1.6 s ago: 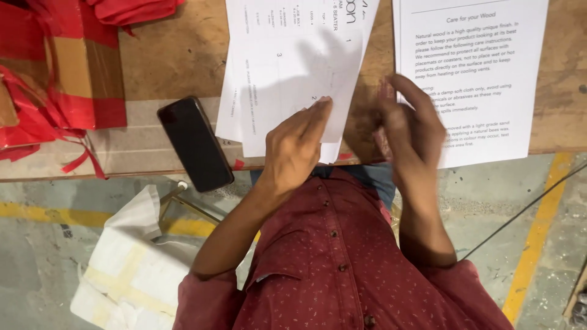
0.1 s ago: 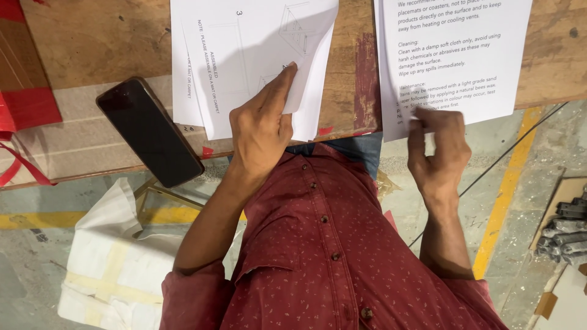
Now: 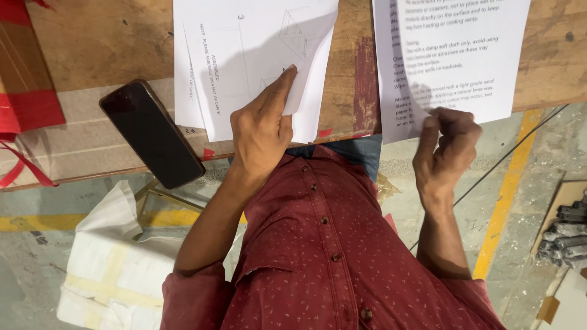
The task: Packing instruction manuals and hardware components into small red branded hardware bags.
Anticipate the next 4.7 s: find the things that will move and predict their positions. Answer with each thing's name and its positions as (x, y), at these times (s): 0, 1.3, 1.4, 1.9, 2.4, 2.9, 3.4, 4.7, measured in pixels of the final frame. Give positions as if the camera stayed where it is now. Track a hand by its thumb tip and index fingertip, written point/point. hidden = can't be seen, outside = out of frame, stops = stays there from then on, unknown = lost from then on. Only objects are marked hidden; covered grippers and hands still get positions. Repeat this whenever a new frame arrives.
white assembly instruction sheet: (268, 55) (283, 59) (292, 58) (285, 47) (373, 40) (371, 52) (371, 57) outside
white wood care sheet: (459, 41) (393, 47) (402, 48) (420, 43) (414, 114) (454, 69) hidden hidden
left hand: (286, 105)/(290, 67) (333, 108)/(349, 102) (337, 111)/(354, 108) (313, 97)/(322, 83) (387, 102)/(406, 93) (370, 81)/(292, 13) (284, 43)/outside (212, 13)/outside
right hand: (433, 120)/(443, 119) (431, 134)/(427, 102) (425, 121)/(418, 99) (437, 122)/(451, 99) (418, 131)/(431, 106) (441, 105)/(448, 92) (466, 80)/outside outside

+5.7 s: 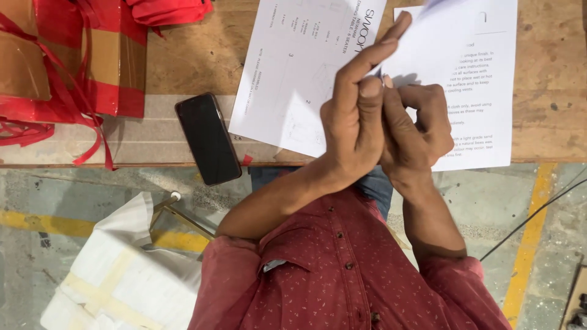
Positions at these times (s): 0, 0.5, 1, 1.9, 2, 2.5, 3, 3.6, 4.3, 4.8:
white assembly instruction sheet: (417, 32) (425, 34) (421, 102) (347, 90) (352, 91) (290, 90) (328, 77) (390, 93) (380, 135) (380, 124)
left hand: (376, 88)/(390, 47) (381, 101)/(392, 68) (363, 73)/(383, 48) (292, 61)/(311, 47) (291, 64)/(314, 44) (414, 77)/(412, 78) (374, 92)/(386, 81) (328, 86)/(331, 80) (321, 105)/(338, 100) (345, 118)/(341, 81)
right hand: (376, 98)/(387, 84) (373, 100)/(386, 82) (467, 96)/(501, 74) (383, 82)/(384, 74) (393, 84)/(393, 78) (394, 93)/(400, 83) (412, 123)/(416, 114) (413, 112)/(413, 111) (438, 124)/(429, 118) (451, 111)/(430, 102)

